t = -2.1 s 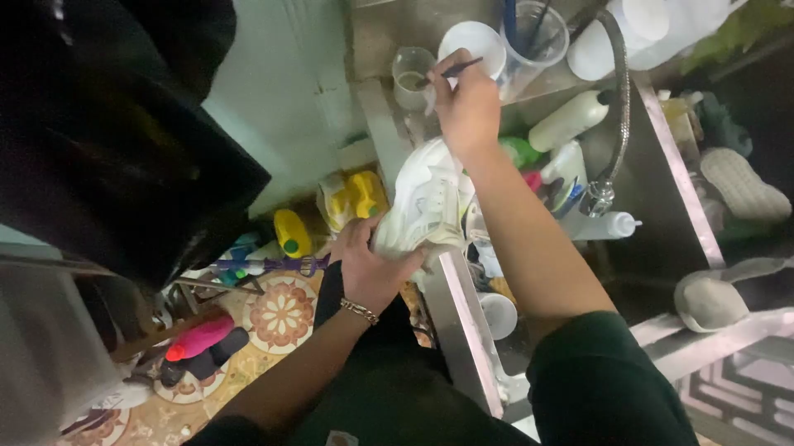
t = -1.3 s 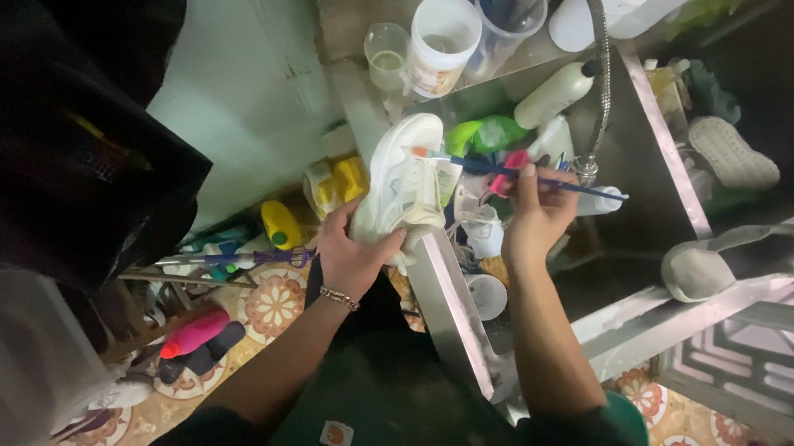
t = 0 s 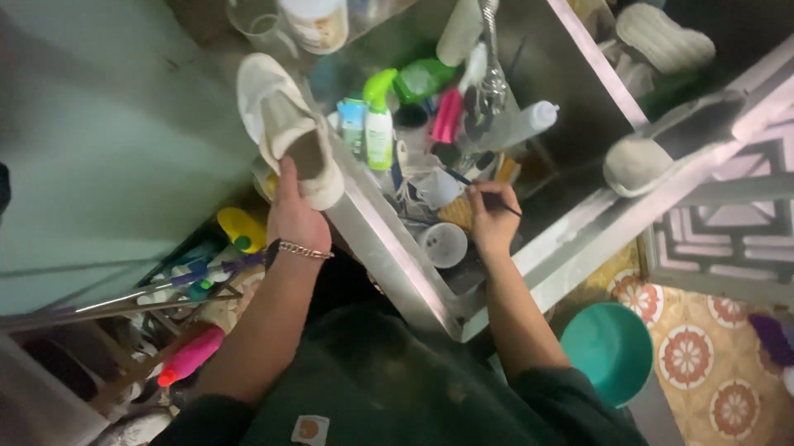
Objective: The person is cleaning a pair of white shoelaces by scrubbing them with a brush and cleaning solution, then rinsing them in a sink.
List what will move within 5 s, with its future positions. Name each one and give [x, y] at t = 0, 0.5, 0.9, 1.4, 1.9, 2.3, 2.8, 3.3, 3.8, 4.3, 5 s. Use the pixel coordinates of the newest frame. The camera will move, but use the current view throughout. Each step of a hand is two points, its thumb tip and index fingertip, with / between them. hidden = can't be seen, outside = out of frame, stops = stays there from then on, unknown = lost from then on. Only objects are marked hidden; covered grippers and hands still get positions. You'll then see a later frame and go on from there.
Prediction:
blue paintbrush: [478, 188] [440, 140] [425, 156] stops
white shoelaces: [412, 183] [412, 183] [412, 183] [436, 179] [464, 137] [474, 128] [460, 124] [426, 154] [408, 114] [424, 146] [463, 140]
small translucent measuring cup with handle: [439, 188] [439, 188] [439, 188] [439, 188] [439, 188] [439, 188] [439, 188] [439, 188] [426, 108] [427, 91] [433, 98]
yellow and green sponge: [457, 213] [457, 213] [457, 213] [457, 213] [457, 213] [457, 213] [457, 213] [457, 213] [457, 213] [457, 213] [478, 184]
left hand: [292, 159]/[284, 155] [360, 211]/[328, 203] [410, 213]/[412, 211] [457, 81]/[443, 62] [429, 26]/[430, 21] [454, 81]/[462, 91] [434, 112]/[438, 120] [417, 125]/[415, 139] [424, 107]/[422, 119] [423, 111]/[433, 131] [468, 139]/[463, 127]
right hand: [470, 186]/[478, 188] [446, 166]/[453, 155] [422, 184]/[421, 154] [433, 187]/[435, 179] [470, 139]/[470, 136] [493, 114]/[492, 115] [523, 110]/[524, 109] [432, 180]/[435, 182] [466, 93]/[439, 129] [419, 194]/[429, 190] [467, 151]/[466, 150]

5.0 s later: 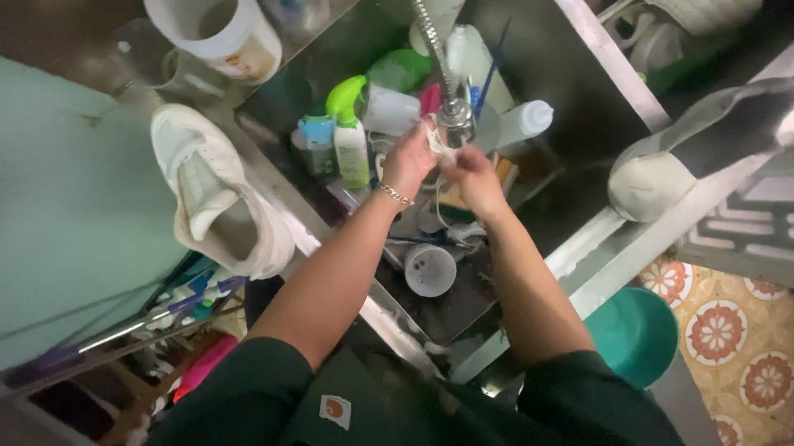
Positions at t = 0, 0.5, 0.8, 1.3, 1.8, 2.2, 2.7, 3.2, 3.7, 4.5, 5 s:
white shoelaces: [438, 146] [424, 128] [423, 151] [467, 139] [463, 133] [463, 159] [436, 143] [424, 128] [469, 150] [457, 146] [422, 137]
yellow and green sponge: [454, 203] hidden hidden hidden hidden hidden [464, 186] stops
left hand: [444, 142]/[438, 128] [451, 155]/[444, 151] [389, 132]/[400, 144] [442, 133]/[455, 137] [444, 113]/[459, 116] [443, 111]/[456, 130] [400, 99]/[421, 107] [388, 100]/[422, 86] [466, 114]/[462, 144] [447, 149]/[450, 124] [383, 89]/[386, 86]
right hand: [442, 160]/[442, 158] [439, 134]/[442, 122] [448, 134]/[444, 124] [495, 92]/[474, 122] [451, 157]/[467, 105] [464, 137]/[452, 132] [506, 131]/[504, 145] [471, 110]/[448, 110] [504, 109]/[479, 106] [495, 127]/[490, 120] [440, 164]/[444, 177]

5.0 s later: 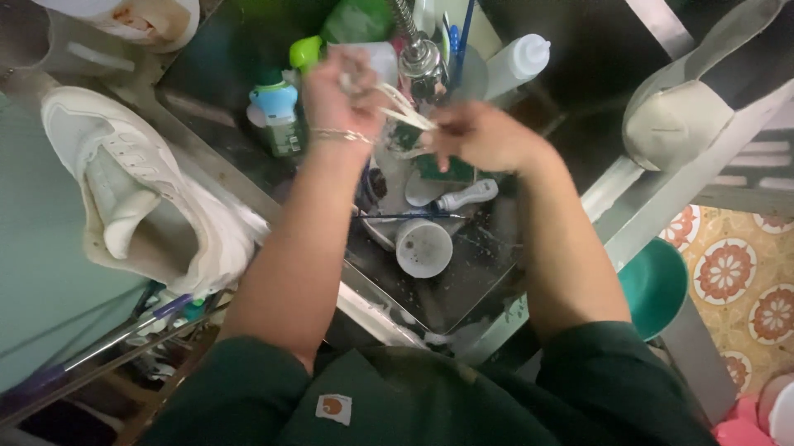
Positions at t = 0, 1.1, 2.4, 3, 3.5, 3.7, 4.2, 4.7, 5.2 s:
white shoelaces: [399, 109] [443, 124] [500, 96] [522, 66] [453, 131] [456, 126] [453, 131] [441, 114] [438, 125]
left hand: [347, 55]/[349, 50] [444, 148]/[471, 88] [468, 113]/[484, 114] [456, 94]/[434, 128] [454, 93]/[493, 93] [451, 89]/[491, 80] [449, 115]/[447, 96] [425, 96]/[418, 59] [419, 89]/[415, 83]
right hand: [423, 139]/[430, 153] [462, 91]/[466, 95] [574, 30]/[581, 12] [632, 19]/outside [554, 31]/[572, 23] [471, 134]/[487, 80] [458, 130]/[485, 108] [444, 113]/[457, 111] [433, 104]/[426, 98]

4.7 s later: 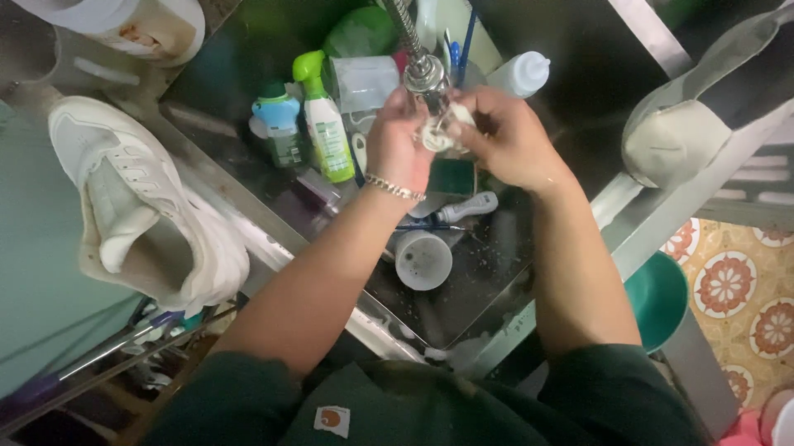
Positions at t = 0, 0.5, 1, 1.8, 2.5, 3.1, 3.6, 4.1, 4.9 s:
white shoelaces: [443, 130] [440, 140] [451, 129] [413, 129] [355, 77] [400, 135] [404, 211] [374, 249] [353, 234]
left hand: [427, 112]/[420, 75] [421, 105]/[417, 98] [419, 103]/[423, 94] [373, 6]/outside outside [391, 135]/[393, 98] [386, 206]/[387, 213] [382, 278]/[380, 275] [340, 239]/[335, 228]
right hand: [445, 129]/[458, 127] [435, 120]/[428, 114] [465, 89]/[451, 97] [428, 104]/[415, 93] [376, 87]/[375, 82] [398, 104]/[390, 101] [394, 197]/[387, 201] [374, 231]/[370, 236] [351, 241]/[362, 247]

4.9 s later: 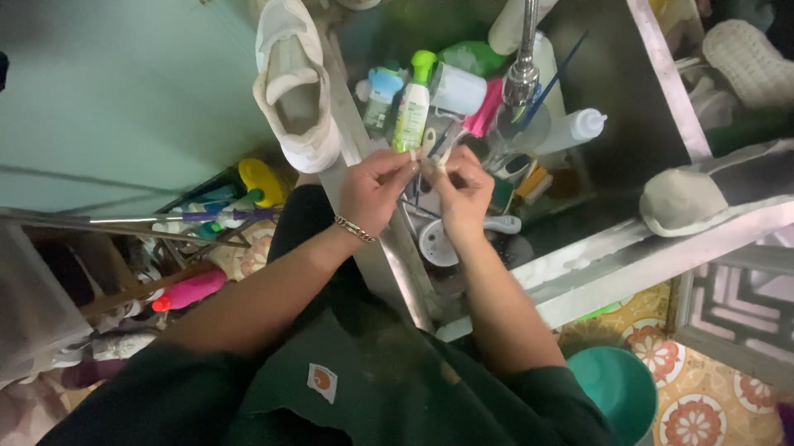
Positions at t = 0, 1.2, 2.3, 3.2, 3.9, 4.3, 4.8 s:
white shoelaces: [426, 161] [385, 190] [396, 188] [393, 188] [390, 192] [387, 190] [402, 174]
green and white spray bottle: [413, 107] [412, 97] [429, 208] [500, 166] [387, 121] stops
white-handled scrub brush: [429, 140] [429, 140] [429, 140] [429, 140] [429, 140] [449, 148] [480, 161]
left hand: [414, 161]/[413, 154] [391, 165]/[395, 176] [397, 156]/[409, 157] [392, 159]/[400, 165] [385, 175]/[374, 188] [386, 177]/[371, 190] [406, 180]/[412, 179]
right hand: [423, 164]/[430, 171] [398, 92]/[428, 78] [406, 213]/[424, 191] [503, 137]/[508, 147] [434, 162]/[428, 155] [443, 162]/[442, 158] [464, 170]/[462, 169]

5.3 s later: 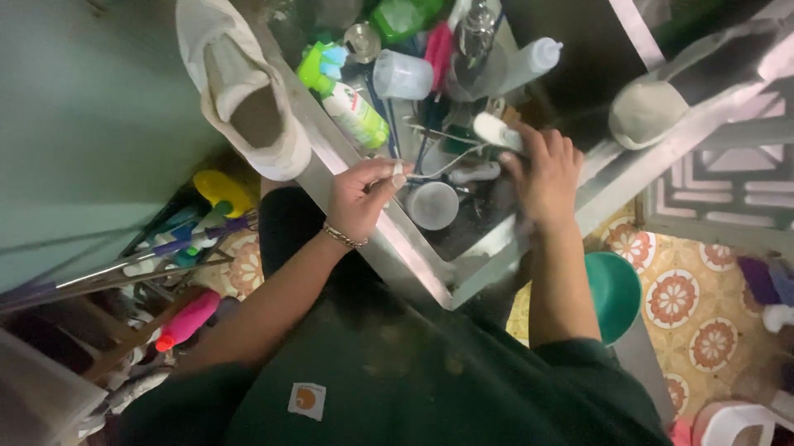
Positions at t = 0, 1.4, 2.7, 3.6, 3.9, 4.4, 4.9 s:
white shoelaces: [403, 173] [419, 198] [385, 172] [398, 172] [394, 177] [424, 197] [480, 236]
white-handled scrub brush: [499, 133] [456, 206] [439, 143] stops
orange-handled brush with white head: hidden hidden hidden hidden hidden [499, 211] [530, 251]
left hand: [404, 176]/[408, 171] [416, 214]/[424, 211] [392, 188]/[397, 190] [395, 185]/[398, 185] [392, 184]/[395, 183] [434, 210]/[430, 204] [480, 237]/[481, 235]
right hand: [501, 159]/[516, 136] [449, 212]/[452, 200] [491, 105]/[495, 100] [452, 214]/[450, 208] [426, 220]/[428, 215] [496, 222]/[500, 200] [521, 254]/[532, 249]

